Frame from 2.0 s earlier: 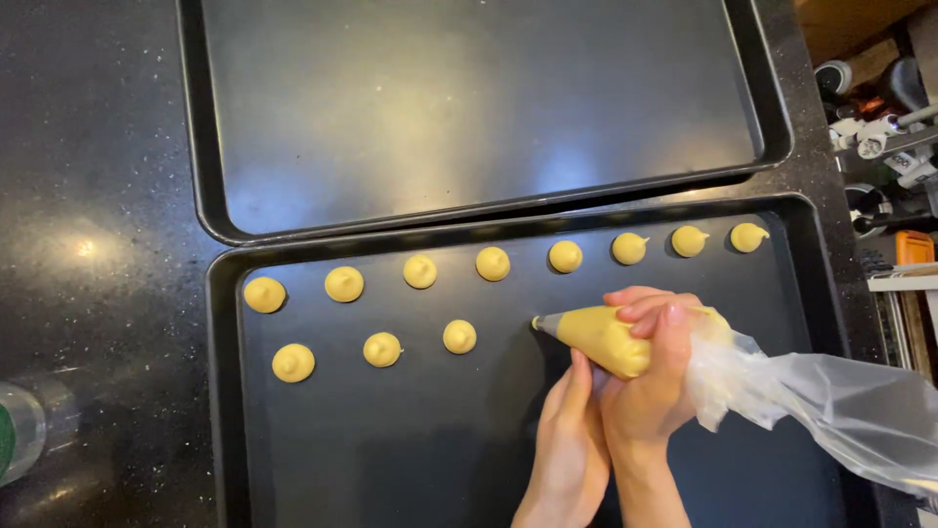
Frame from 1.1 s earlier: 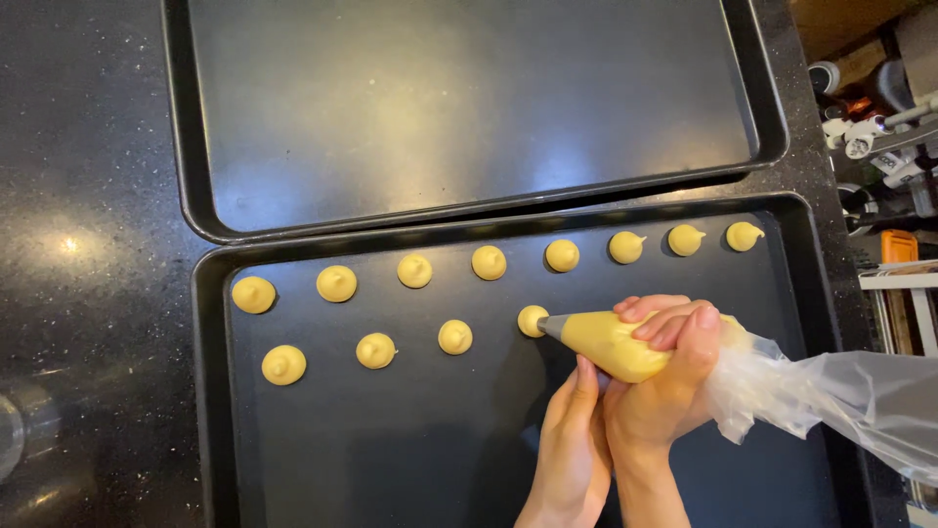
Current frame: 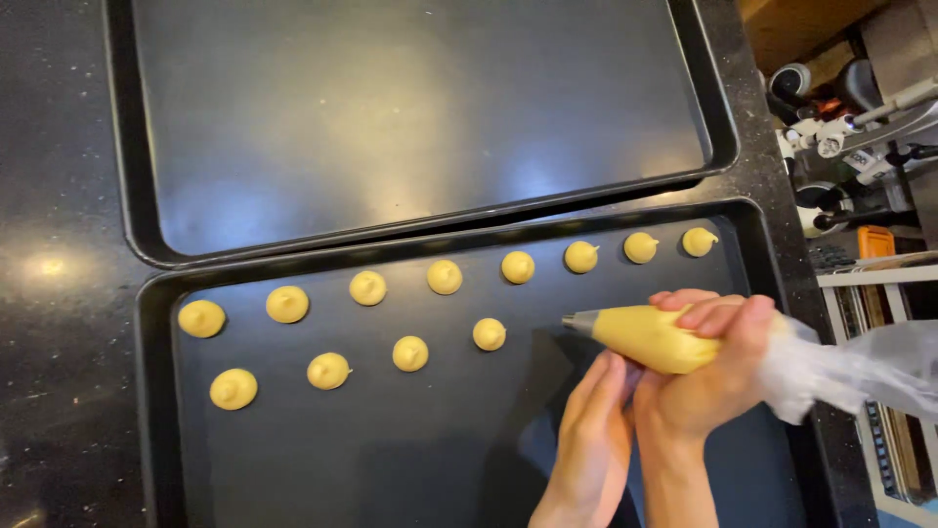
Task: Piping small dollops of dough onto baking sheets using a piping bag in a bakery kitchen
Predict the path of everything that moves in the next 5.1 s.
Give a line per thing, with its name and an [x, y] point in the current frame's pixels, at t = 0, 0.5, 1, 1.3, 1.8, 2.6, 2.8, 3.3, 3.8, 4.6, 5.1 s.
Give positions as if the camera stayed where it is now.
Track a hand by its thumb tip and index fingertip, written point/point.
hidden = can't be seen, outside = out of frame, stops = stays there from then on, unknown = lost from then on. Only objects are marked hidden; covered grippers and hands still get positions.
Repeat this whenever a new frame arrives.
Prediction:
clear piping bag with yellow dough: [706, 346] [752, 351] [760, 346] [731, 332] [810, 335] [844, 332] [842, 330] [849, 313] [864, 312] [914, 325] [877, 306]
left hand: [620, 361]/[643, 336] [620, 360]/[642, 332] [620, 364]/[637, 338] [623, 361]/[645, 335] [706, 355]/[710, 327] [705, 346]/[720, 323] [702, 346]/[715, 321] [708, 340]/[716, 309] [764, 338]/[769, 308] [766, 339]/[773, 310] [757, 332]/[760, 304]
right hand: [765, 305]/[711, 341] [744, 308]/[697, 348] [748, 304]/[703, 345] [770, 286]/[728, 321] [886, 299]/[812, 331] [838, 291]/[786, 333] [834, 290]/[784, 333] [836, 273]/[792, 313] [934, 275]/[862, 313] [915, 281]/[856, 322] [935, 262]/[873, 300]

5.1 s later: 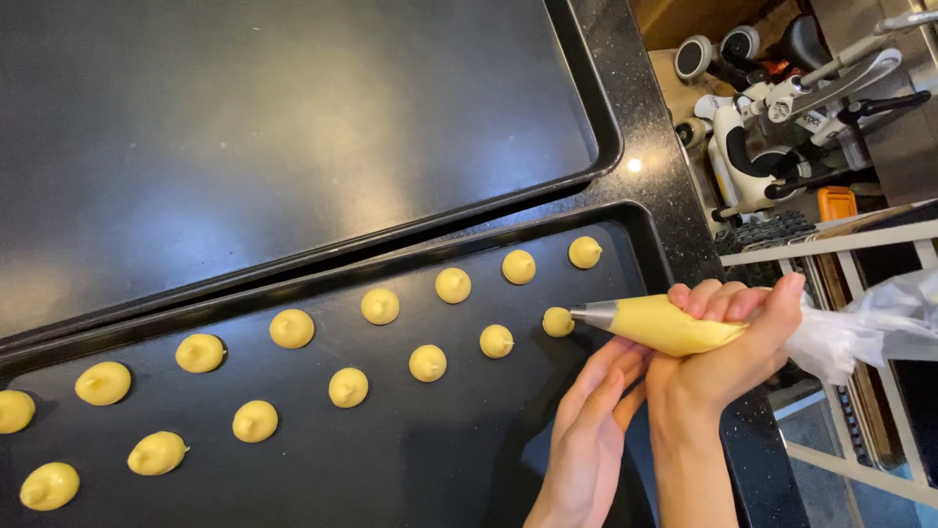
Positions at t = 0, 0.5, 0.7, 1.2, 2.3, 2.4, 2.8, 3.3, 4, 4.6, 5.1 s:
clear piping bag with yellow dough: [740, 331] [810, 332] [844, 332] [847, 333] [855, 346] [893, 368] [600, 511] outside outside outside outside
left hand: [618, 370]/[635, 329] [691, 373]/[693, 323] [698, 363]/[700, 318] [703, 357]/[708, 315] [719, 378]/[719, 335] [738, 401]/[741, 354] [508, 524]/[545, 455] outside outside outside outside
right hand: [793, 280]/[737, 324] [915, 294]/[833, 323] [880, 284]/[800, 322] [871, 283]/[800, 327] outside/[893, 335] outside [710, 503]/[653, 475] outside outside outside outside

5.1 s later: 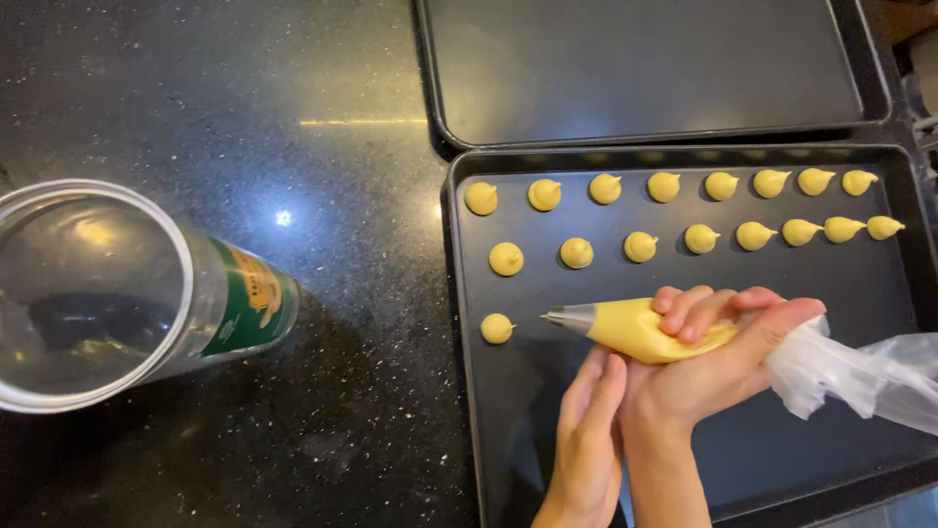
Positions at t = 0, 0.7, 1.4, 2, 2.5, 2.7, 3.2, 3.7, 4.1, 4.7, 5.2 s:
clear piping bag with yellow dough: [762, 345] [777, 351] [782, 333] [849, 340] [865, 347] [858, 340] [855, 327] [926, 326] [911, 322] [919, 308] outside
left hand: [616, 360]/[636, 331] [632, 355]/[666, 339] [637, 351]/[663, 332] [688, 341]/[718, 325] [702, 346]/[736, 335] [697, 345]/[727, 327] [713, 343]/[732, 326] [770, 335]/[788, 325] [772, 337]/[790, 333] [776, 332]/[790, 304] [773, 360]/[786, 360]
right hand: [815, 317]/[738, 303] [795, 305]/[723, 322] [796, 292]/[729, 298] [870, 301]/[797, 291] [889, 303]/[811, 306] [873, 295]/[802, 294] [883, 292]/[812, 282] outside/[884, 269] [929, 275]/[861, 276] outside/[862, 262] outside

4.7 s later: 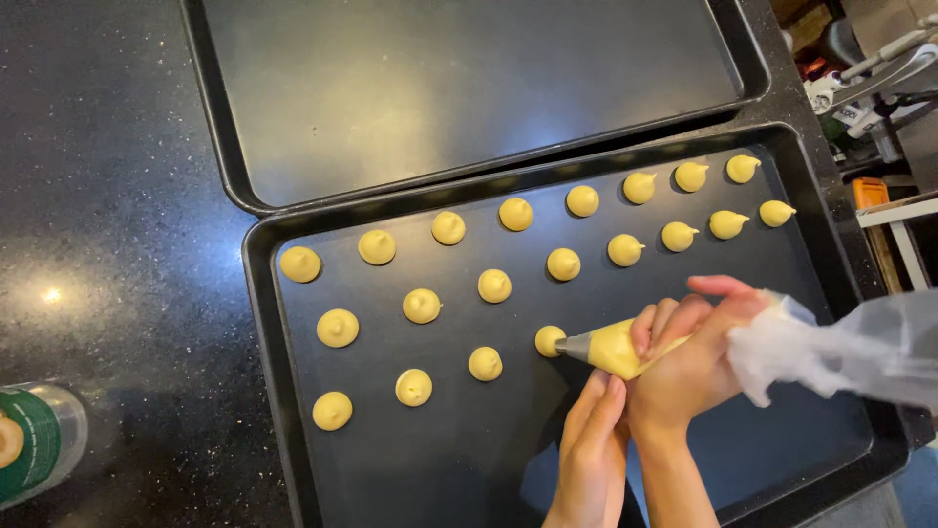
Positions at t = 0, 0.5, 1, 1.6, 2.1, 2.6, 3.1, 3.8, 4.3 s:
clear piping bag with yellow dough: [750, 346] [867, 350] outside [822, 414] [872, 288] [838, 339] [776, 340] [792, 339] [803, 317]
left hand: [619, 381]/[642, 340] [626, 410]/[647, 403] unknown
right hand: [759, 297]/[697, 291] [898, 304]/[800, 279] outside unknown

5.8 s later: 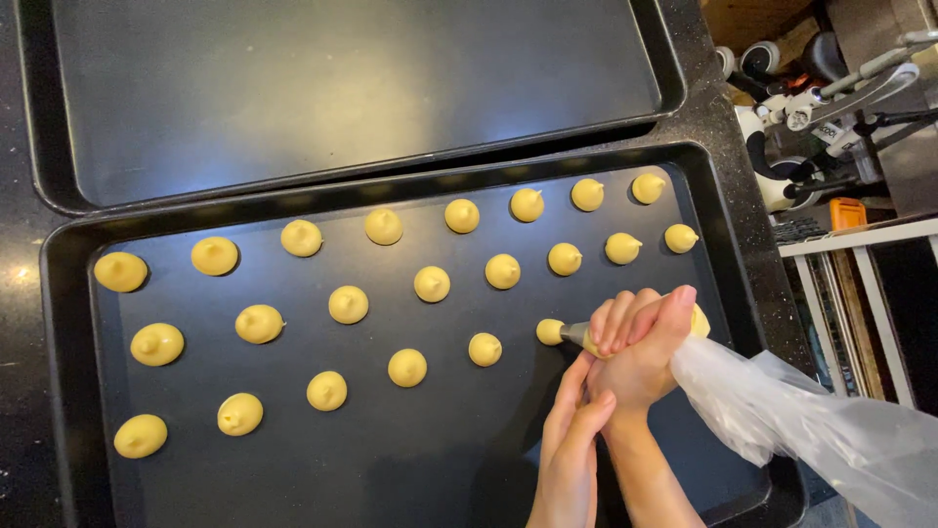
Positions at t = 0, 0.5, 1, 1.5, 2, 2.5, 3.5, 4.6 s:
clear piping bag with yellow dough: [701, 367] [697, 353] [726, 336] [762, 332] [772, 334] [774, 320] [655, 522] hidden
left hand: [608, 391]/[600, 344] [601, 393]/[595, 344] [609, 397]/[603, 347] [667, 378]/[649, 328] [671, 379]/[649, 335] [665, 376]/[645, 332] [656, 527]/[688, 377] unknown
right hand: [686, 288]/[639, 345] [670, 276]/[633, 340] [705, 262]/[660, 322] [761, 272]/[696, 314] [771, 269]/[709, 320] [758, 255]/[705, 312] [666, 483]/[684, 413] unknown

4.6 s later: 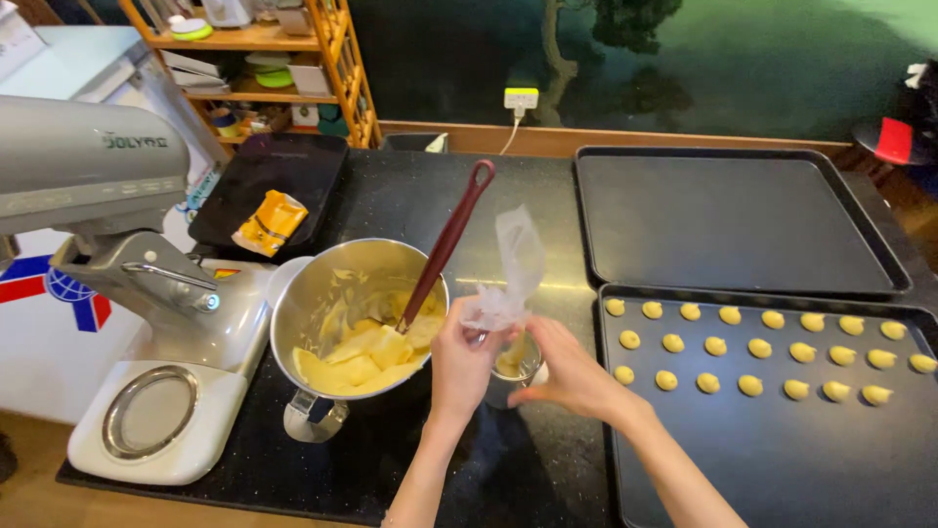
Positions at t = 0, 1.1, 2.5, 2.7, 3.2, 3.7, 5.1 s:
clear piping bag with yellow dough: [503, 305] [556, 349] [522, 385] stops
steel mixing bowl with dough: [359, 326] [359, 326] [359, 326] [369, 323] [341, 409] [239, 414] [213, 438]
dark red spatula: [438, 258] [438, 258] [438, 258] [438, 258] [458, 418] [382, 358] [419, 450]
left hand: [513, 326]/[492, 306] [535, 403]/[518, 369] [383, 439]/[373, 424] [299, 408]/[300, 377] [243, 422]/[257, 380] [133, 418]/[165, 358] [103, 411]/[172, 364]
right hand: [508, 390]/[517, 326] [606, 299]/[595, 306] [602, 376]/[614, 363] [561, 313]/[553, 290] [441, 420]/[477, 403] [342, 350]/[358, 363] [398, 460]/[415, 442]

